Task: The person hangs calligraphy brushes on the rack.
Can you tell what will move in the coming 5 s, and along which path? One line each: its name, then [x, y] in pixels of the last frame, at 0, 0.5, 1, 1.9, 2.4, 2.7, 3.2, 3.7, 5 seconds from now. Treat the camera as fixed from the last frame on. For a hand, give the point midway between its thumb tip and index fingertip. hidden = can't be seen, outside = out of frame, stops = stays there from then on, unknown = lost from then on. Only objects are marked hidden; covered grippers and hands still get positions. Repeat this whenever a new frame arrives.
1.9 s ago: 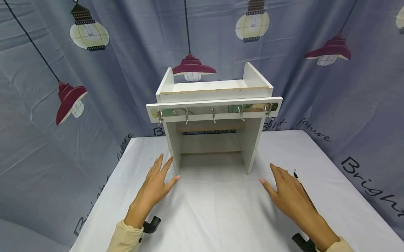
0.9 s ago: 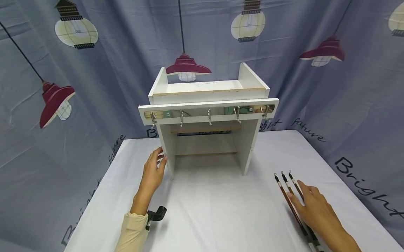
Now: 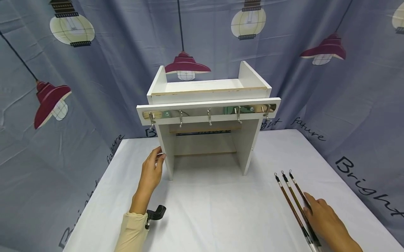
reddish-brown calligraphy brush with white band: [304, 199] [305, 198] [305, 198] [308, 196] [313, 175] [314, 168] [305, 166] [296, 165] [287, 161]
right hand: [311, 203] [312, 204] [313, 205] [315, 201] [317, 186] [316, 180] [307, 179] [300, 178] [296, 172]

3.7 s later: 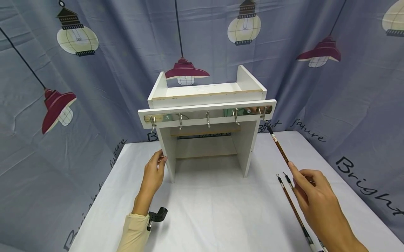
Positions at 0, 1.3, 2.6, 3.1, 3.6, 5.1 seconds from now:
reddish-brown calligraphy brush with white band: [288, 161] [282, 159] [267, 156] [259, 153] stops
right hand: [297, 176] [293, 171] [272, 165] [263, 157] [260, 157] [306, 201]

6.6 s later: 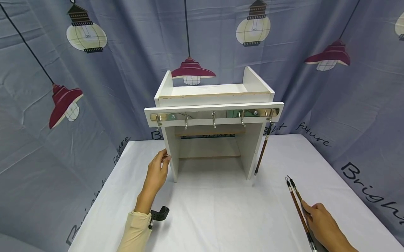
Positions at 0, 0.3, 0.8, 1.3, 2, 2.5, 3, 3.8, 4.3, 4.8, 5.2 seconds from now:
golden-brown calligraphy brush with black ends: [303, 203] [303, 203] [303, 203] [306, 200] [305, 183] [310, 174] [291, 171] [267, 164] [263, 162] stops
right hand: [311, 210] [311, 210] [311, 210] [313, 204] [312, 190] [315, 180] [298, 179] [276, 175] [273, 174] [272, 172] [270, 173]

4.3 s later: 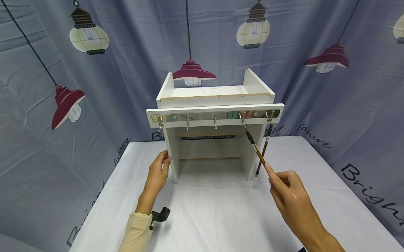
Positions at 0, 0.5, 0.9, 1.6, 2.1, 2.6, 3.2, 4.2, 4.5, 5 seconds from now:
golden-brown calligraphy brush with black ends: [264, 162] [263, 162] [261, 163] [254, 162] [244, 164] [240, 160] stops
right hand: [274, 174] [273, 173] [270, 174] [262, 173] [250, 168] [245, 162] [253, 170] [301, 200] [302, 205] [303, 207]

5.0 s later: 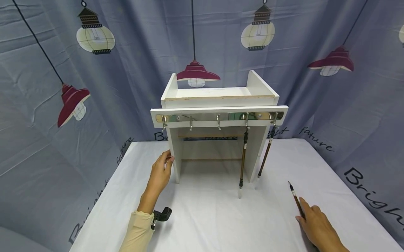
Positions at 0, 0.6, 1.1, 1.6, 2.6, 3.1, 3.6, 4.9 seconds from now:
reddish-brown calligraphy brush with white band: [300, 209] [300, 207] [299, 205] [299, 203] [298, 202] [299, 194] [297, 186] [275, 179]
right hand: [305, 210] [306, 208] [306, 208] [307, 211] [306, 210] [306, 199] [301, 191] [279, 182]

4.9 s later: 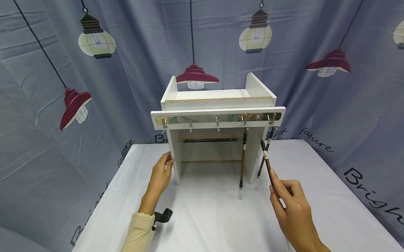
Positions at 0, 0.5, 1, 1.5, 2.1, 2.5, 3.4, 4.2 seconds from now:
reddish-brown calligraphy brush with white band: [271, 176] [249, 172] [237, 169] [234, 168] [232, 167] [230, 167] [220, 166] [216, 158]
right hand: [278, 182] [255, 176] [243, 172] [240, 170] [238, 170] [236, 170] [224, 165] [221, 166]

